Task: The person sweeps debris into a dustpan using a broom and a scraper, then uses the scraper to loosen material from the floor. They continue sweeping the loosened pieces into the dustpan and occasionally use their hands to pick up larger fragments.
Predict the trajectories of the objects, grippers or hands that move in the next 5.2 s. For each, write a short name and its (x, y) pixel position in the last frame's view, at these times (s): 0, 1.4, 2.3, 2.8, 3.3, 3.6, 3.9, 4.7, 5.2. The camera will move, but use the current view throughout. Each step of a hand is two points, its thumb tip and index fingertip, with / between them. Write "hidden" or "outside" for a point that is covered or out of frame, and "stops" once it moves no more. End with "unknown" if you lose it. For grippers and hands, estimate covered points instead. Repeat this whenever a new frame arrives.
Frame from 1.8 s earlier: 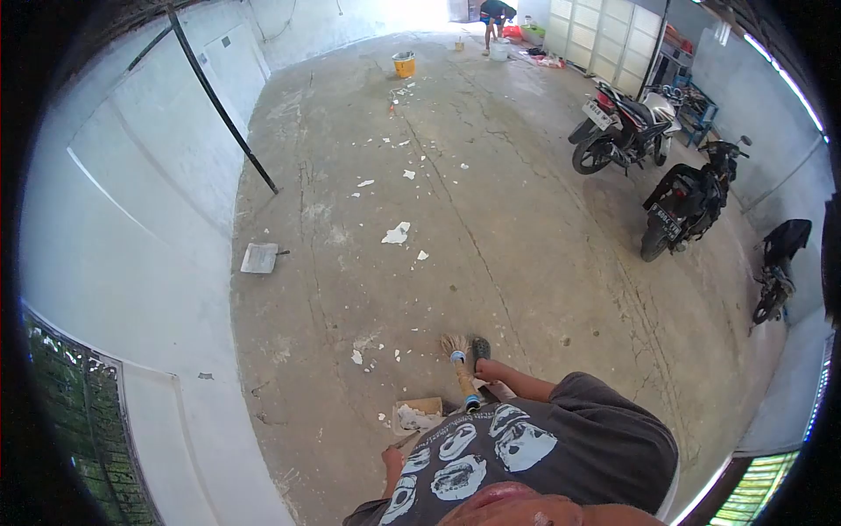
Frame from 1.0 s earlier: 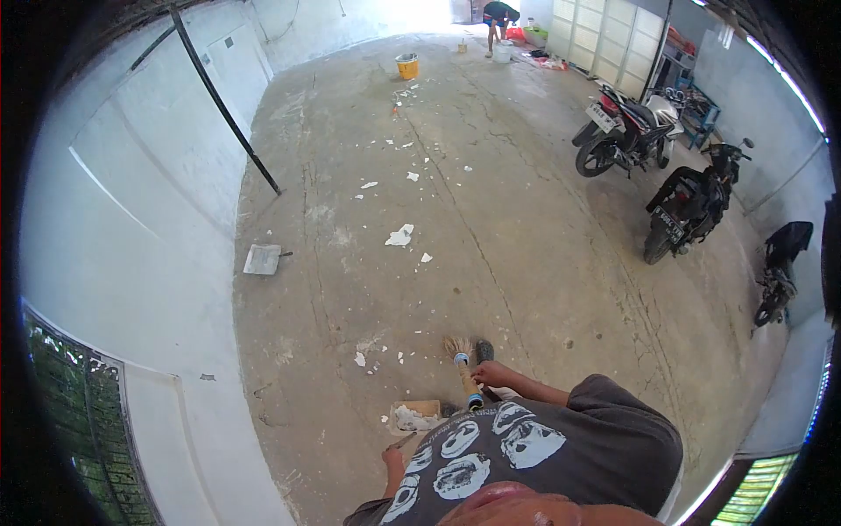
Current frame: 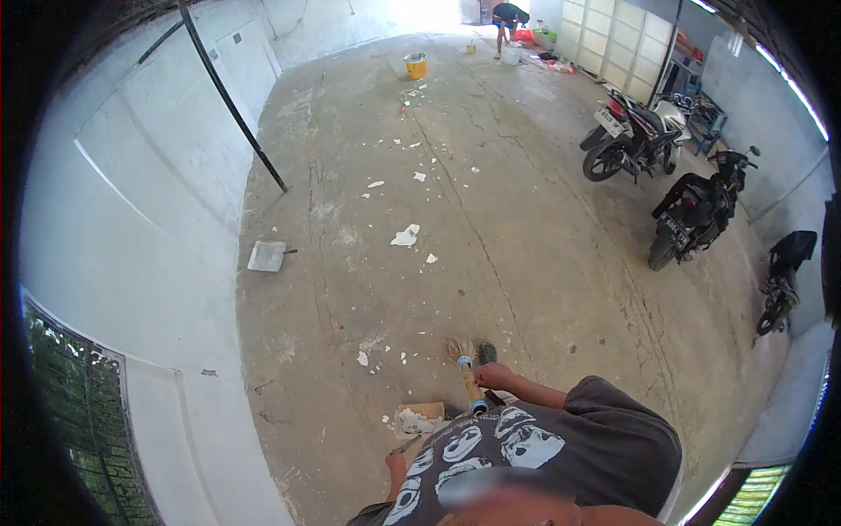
right hand: (476, 383)/(480, 379) (482, 391)/(481, 386) (470, 381)/(470, 377) (467, 391)/(475, 390) (480, 387)/(481, 388) (481, 387)/(478, 385) (478, 390)/(471, 384) (486, 391)/(488, 388) (501, 368)/(493, 361)

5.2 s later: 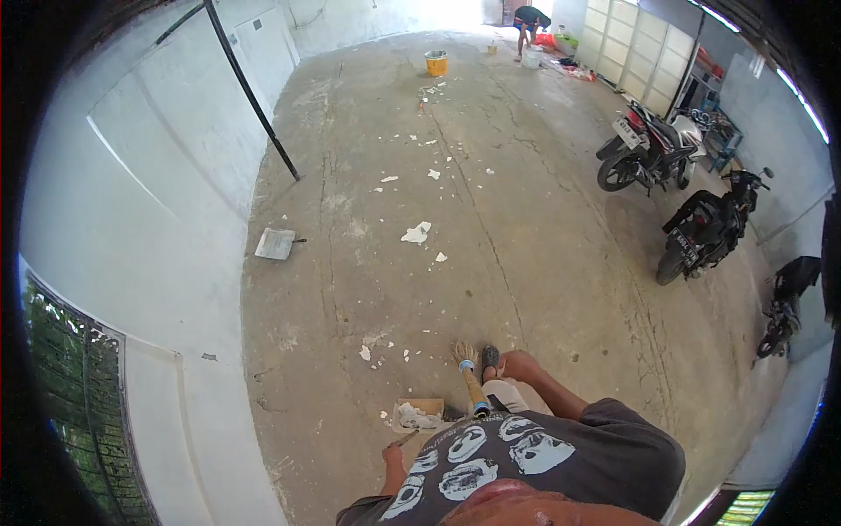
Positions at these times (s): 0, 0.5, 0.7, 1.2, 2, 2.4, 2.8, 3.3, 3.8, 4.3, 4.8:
straw broom with wooden handle and blue collar: (472, 381) (463, 378) (461, 376) (426, 345) (404, 436) (433, 394) (443, 382) (463, 383) (414, 387) (451, 372) (405, 386)
beige long-handled dustpan: (418, 416) (408, 411) (406, 411) (408, 411) (406, 476) (421, 491) (414, 480) (386, 467) (400, 464) (413, 463) (404, 453)
left hand: (400, 450)/(395, 447) (396, 442)/(395, 445) (400, 441)/(401, 444) (399, 449)/(401, 453) (422, 515)/(425, 515) outside/(437, 525) (420, 525)/(429, 524) (403, 513)/(412, 513) (404, 503)/(412, 503) (417, 502)/(423, 503) (406, 487)/(407, 489)
right hand: (508, 374)/(500, 367) (468, 373)/(470, 381) (462, 378)/(464, 385) (471, 365)/(472, 369) (455, 409)/(455, 398) (503, 381)/(503, 372) (523, 374)/(523, 364) (537, 377)/(535, 365) (474, 391)/(471, 383) (513, 386)/(512, 376) (472, 393)/(468, 384)

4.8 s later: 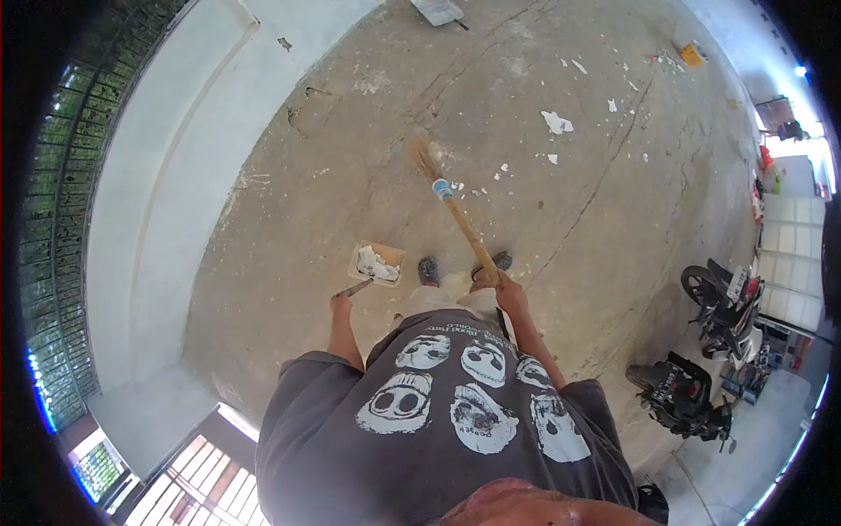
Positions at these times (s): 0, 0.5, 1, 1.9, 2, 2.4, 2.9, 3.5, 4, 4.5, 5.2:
straw broom with wooden handle and blue collar: (459, 217) (506, 245) (488, 248) (510, 213) (520, 228) (536, 255) (559, 261) (554, 271) (579, 236) (550, 257) (558, 266)
beige long-handled dustpan: (376, 264) (377, 243) (387, 253) (396, 240) (397, 238) (402, 239) (409, 236) (437, 224) (471, 205) (470, 208) (453, 214)
left hand: (346, 293)/(344, 295) (343, 284)/(346, 288) (351, 278)/(350, 283) (358, 270)/(357, 274) (360, 269)/(359, 274) (361, 258)/(362, 261) (368, 260)/(364, 260) (406, 236)/(399, 237) (449, 226)/(440, 230) (451, 230)/(443, 232) (427, 235)/(419, 237)
right hand: (501, 284)/(504, 272) (527, 311)/(532, 304) (526, 317)/(530, 310) (534, 274)/(536, 272) (538, 291)/(540, 289) (545, 327)/(547, 321) (556, 304)/(555, 305) (562, 334)/(563, 330) (585, 295)/(589, 291) (576, 314)/(578, 306) (581, 327)/(583, 318)

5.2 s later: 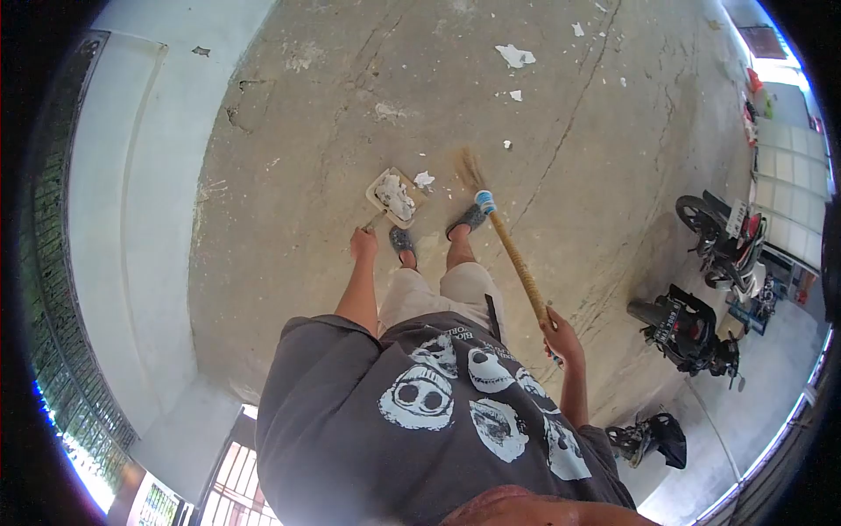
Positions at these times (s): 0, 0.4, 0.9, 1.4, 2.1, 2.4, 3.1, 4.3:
straw broom with wooden handle and blue collar: (513, 252) (450, 283) (475, 280) (425, 295) (413, 298) (469, 285) (517, 232) (545, 235)
beige long-handled dustpan: (396, 197) (376, 204) (373, 207) (361, 212) (359, 215) (359, 219) (384, 205) (397, 201)
white plaster fragment: (423, 179) (407, 188) (388, 200) hidden hidden hidden hidden hidden
left hand: (370, 229)/(363, 231) (369, 232)/(364, 232) (349, 239)/(343, 241) (351, 239)/(345, 239) (342, 250)/(338, 248) (338, 245)/(335, 246) (360, 237)/(354, 237) (373, 228)/(367, 231)
right hand: (542, 325)/(546, 310) (490, 343)/(493, 330) (501, 350)/(508, 336) (474, 355)/(475, 343) (467, 349)/(469, 335) (518, 351)/(520, 340) (546, 288)/(545, 283) (540, 297)/(547, 301)

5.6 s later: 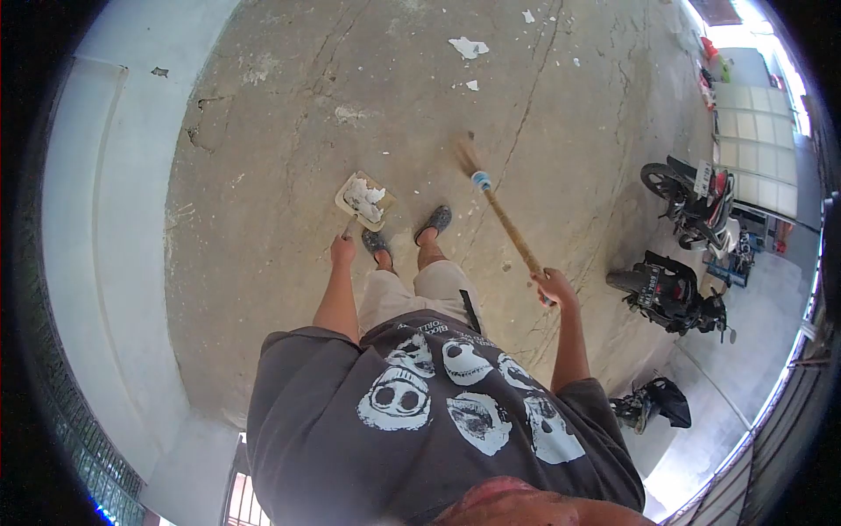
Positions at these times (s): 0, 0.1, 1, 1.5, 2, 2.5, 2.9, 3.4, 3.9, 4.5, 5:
straw broom with wooden handle and blue collar: (506, 221) (505, 230) (498, 228) (477, 246) (454, 269) (433, 291) (443, 289) (456, 268) (376, 295) (425, 233) (371, 303)
beige long-handled dustpan: (364, 201) (365, 200) (362, 199) (350, 206) (345, 209) (342, 210) (341, 210) (323, 224) (311, 234) (307, 247) (305, 256)
left hand: (349, 236)/(342, 238) (350, 234)/(343, 236) (334, 233)/(329, 233) (338, 230)/(332, 230) (329, 236)/(323, 235) (322, 239)/(316, 238) (318, 242)/(313, 240) (296, 266)/(291, 262) (300, 263)/(295, 261) (290, 296)/(286, 294) (297, 293)/(293, 293)
right hand: (534, 275)/(539, 283) (542, 286)/(545, 295) (517, 289)/(517, 300) (496, 304)/(497, 313) (501, 339)/(499, 345) (478, 349)/(480, 352) (490, 353)/(490, 354) (492, 336)/(498, 336) (447, 345)/(454, 334) (460, 302)/(473, 294) (439, 341)/(449, 330)

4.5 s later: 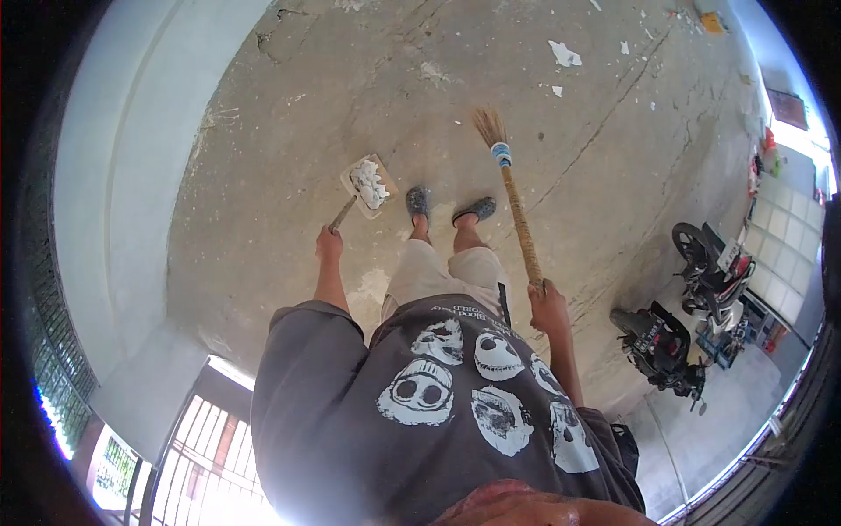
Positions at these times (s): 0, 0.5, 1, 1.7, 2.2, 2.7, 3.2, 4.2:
straw broom with wooden handle and blue collar: (518, 213) (447, 264) (506, 224) (480, 322) (462, 335) (428, 320) (346, 283) (304, 297)
beige long-handled dustpan: (369, 185) (362, 194) (366, 200) (386, 231) (389, 257) (340, 260) (256, 252) (246, 258)
left hand: (334, 231)/(329, 227) (340, 230)/(334, 229) (332, 245)/(326, 237) (327, 250)/(323, 251) (314, 266)/(311, 265) (273, 274)/(272, 275) (226, 276)/(225, 276) (212, 282)/(212, 282)
right hand: (532, 290)/(542, 286) (512, 322)/(517, 313) (523, 333)/(530, 333) (449, 382)/(447, 386) (433, 390)/(443, 390) (407, 374)/(415, 377) (343, 358)/(354, 356) (324, 370)/(335, 361)

